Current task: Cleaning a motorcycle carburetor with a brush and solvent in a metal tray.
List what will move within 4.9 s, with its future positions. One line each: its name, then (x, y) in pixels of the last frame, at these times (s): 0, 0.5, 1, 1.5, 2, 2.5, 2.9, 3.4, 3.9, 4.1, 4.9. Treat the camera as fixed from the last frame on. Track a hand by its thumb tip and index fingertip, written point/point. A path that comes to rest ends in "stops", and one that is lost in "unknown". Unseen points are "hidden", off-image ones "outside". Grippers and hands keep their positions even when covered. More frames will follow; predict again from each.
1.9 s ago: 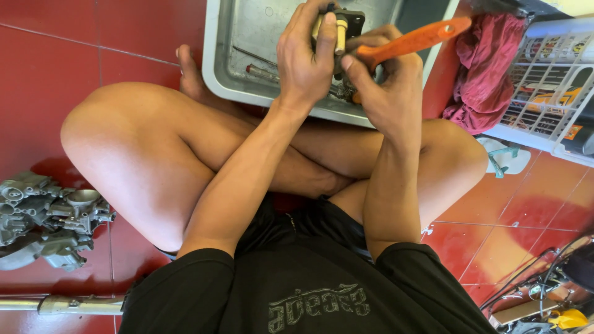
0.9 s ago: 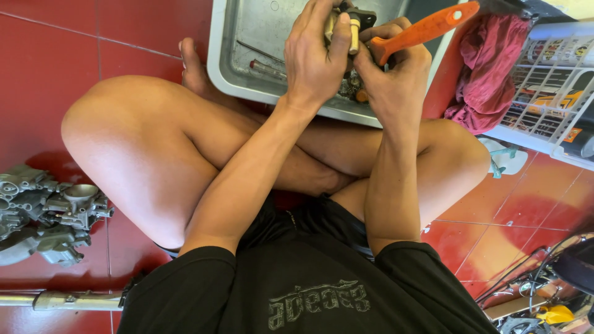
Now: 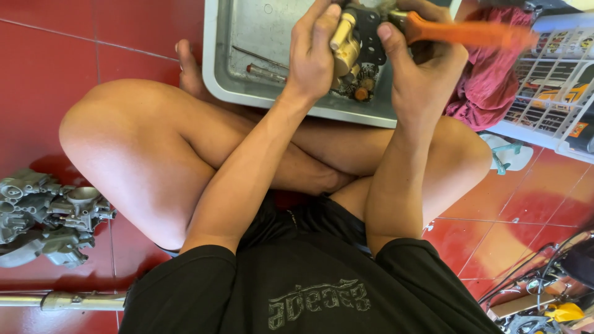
orange-handled paintbrush: (445, 31) (438, 35) (486, 34) (435, 49) (418, 57) (407, 36) (422, 64) (430, 50) (457, 39) (417, 38) (404, 44)
gold and black brake caliper: (355, 42) (355, 61) (319, 29) (332, 24) (346, 27) (355, 32) (342, 27) (336, 32) (334, 4) (322, 0) (323, 5)
left hand: (331, 13)/(358, 5) (334, 23)/(366, 19) outside outside (348, 9)/outside (379, 27)/(352, 12) (339, 2)/(341, 1) outside outside outside outside
right hand: (379, 29)/(403, 5) (395, 61)/(401, 40) (437, 42)/(451, 20) (364, 66)/(388, 30) (370, 44)/(387, 27) (378, 27)/(387, 9) (366, 75)/(367, 59) (361, 55)/(372, 37) (404, 23)/(416, 7) (360, 53)/(374, 31) (352, 35)/(377, 11)

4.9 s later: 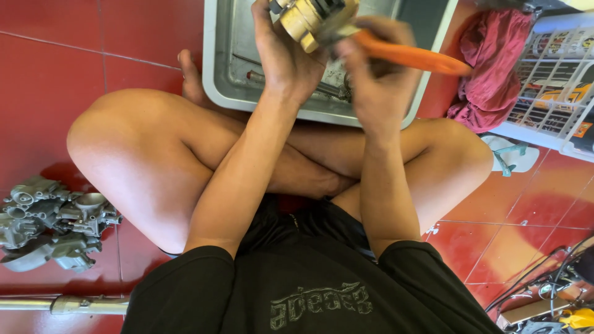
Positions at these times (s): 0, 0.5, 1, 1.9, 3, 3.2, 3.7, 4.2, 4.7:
orange-handled paintbrush: (390, 51) (406, 58) (390, 31) (364, 31) (364, 30) (358, 27) (345, 23) (347, 21) outside
gold and black brake caliper: (312, 19) (315, 27) (334, 32) (378, 18) (383, 4) outside outside stops
left hand: (266, 0)/outside outside (329, 15)/(327, 21) (330, 44)/(344, 31) (346, 51)/(345, 25) (349, 56)/(345, 27) (368, 41)/(347, 11) (372, 39)/(342, 4) (332, 5)/outside
right hand: (340, 45)/(361, 22) (352, 57)/(367, 34) (356, 56)/(373, 24) (357, 51)/(386, 37) (365, 50)/(379, 30) (358, 50)/(378, 22) (343, 46)/(356, 18) (343, 44)/(359, 29) (317, 18)/(321, 13)

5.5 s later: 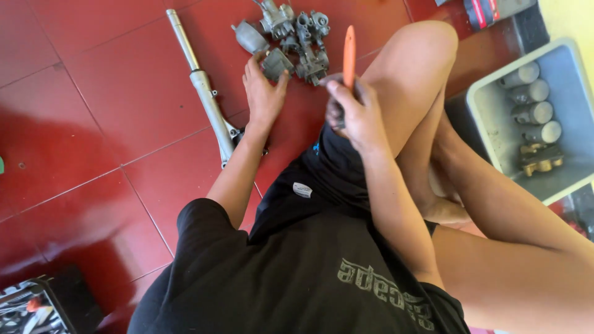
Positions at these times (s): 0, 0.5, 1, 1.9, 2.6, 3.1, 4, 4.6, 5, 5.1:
orange-handled paintbrush: (348, 76) (335, 85) (344, 93) (498, 162) outside outside outside outside outside outside
grey metal carburetor body: (276, 65) (287, 78) (287, 78) (368, 130) outside (526, 184) (531, 188) (530, 191) (527, 191) (533, 194)
left hand: (285, 75)/(263, 53) (301, 90)/(273, 65) (300, 83)/(273, 69) (358, 136)/(382, 117) outside outside outside outside outside outside
right hand: (334, 87)/(326, 84) (333, 84)/(318, 83) (346, 90)/(323, 86) (518, 162)/(508, 162) outside outside outside outside outside outside

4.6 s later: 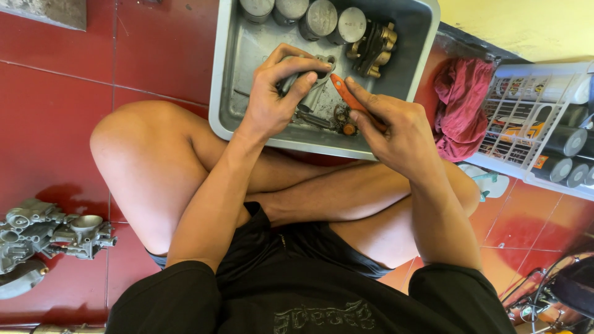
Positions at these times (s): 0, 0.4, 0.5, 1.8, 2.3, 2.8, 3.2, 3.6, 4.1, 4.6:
orange-handled paintbrush: (359, 107) (357, 102) (357, 102) (403, 74) (380, 83) (397, 87) (369, 114) (365, 119) (374, 108) (370, 90)
grey metal carburetor body: (309, 81) (306, 84) (311, 83) (298, 57) (309, 82) (304, 75) (306, 74) (310, 83) (326, 81) (333, 93)
left hand: (316, 80)/(326, 69) (304, 70)/(318, 68) (303, 71)/(320, 70) (262, 44)/(308, 32) (295, 68)/(319, 52) (282, 66)/(307, 43) (291, 66)/(314, 36) (293, 76)/(322, 46) (347, 116)/(323, 44) (344, 123)/(322, 44)
right hand: (355, 117)/(349, 85) (355, 115)/(350, 80) (357, 115)/(351, 81) (398, 77)/(409, 80) (385, 83)/(390, 74) (389, 82)/(408, 78) (353, 124)/(360, 113) (365, 131)/(367, 114) (364, 117)/(373, 99) (357, 98)/(363, 87)

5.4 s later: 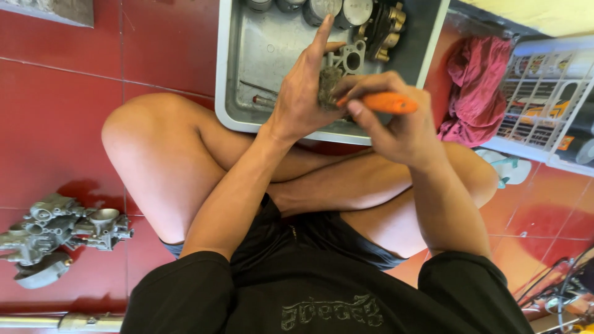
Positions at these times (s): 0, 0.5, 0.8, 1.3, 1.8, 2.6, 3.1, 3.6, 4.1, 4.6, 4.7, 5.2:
orange-handled paintbrush: (364, 99) (388, 72) (402, 73) (430, 55) (380, 88) (395, 89) (368, 88) (389, 121) (366, 125) (389, 100) (383, 90) (395, 107)
grey metal carburetor body: (342, 71) (344, 78) (340, 75) (318, 57) (320, 63) (325, 71) (321, 72) (323, 76) (324, 75) (323, 73) (332, 81) (325, 76)
left hand: (350, 98)/(326, 25) (356, 108)/(331, 26) (358, 101)/(318, 21) (329, 62)/(319, 17) (308, 66)/(327, 21) (310, 75)/(327, 30) (315, 73)/(330, 35) (315, 85)/(332, 37) (326, 84)/(336, 42) (335, 90)/(341, 44) (343, 107)/(359, 52) (346, 95)/(344, 43)
right hand: (349, 108)/(356, 98) (372, 75)/(375, 66) (386, 73)/(397, 62) (420, 59)/(443, 46) (366, 105)/(366, 114) (380, 110)/(384, 114) (343, 102)/(347, 106) (371, 149)/(382, 168) (357, 130)/(359, 152) (380, 92)/(374, 107) (363, 78)/(362, 106) (378, 99)/(388, 122)

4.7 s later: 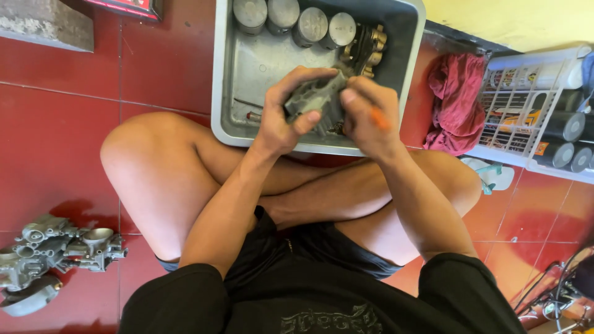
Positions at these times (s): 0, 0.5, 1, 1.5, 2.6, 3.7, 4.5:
orange-handled paintbrush: (364, 105) (376, 120) (378, 116) (381, 109) (409, 95) (384, 100) (397, 100)
left hand: (327, 120)/(339, 72) (330, 110)/(326, 64) (327, 113)/(324, 69) (331, 115)/(327, 68) (292, 83)/(318, 50) (297, 89)/(318, 77) (307, 101)/(316, 82)
right hand: (345, 94)/(346, 120) (359, 113)/(371, 133) (365, 111)/(376, 129) (374, 104)/(377, 121) (410, 94)/(411, 105) (354, 103)/(374, 87) (348, 110)/(350, 92)

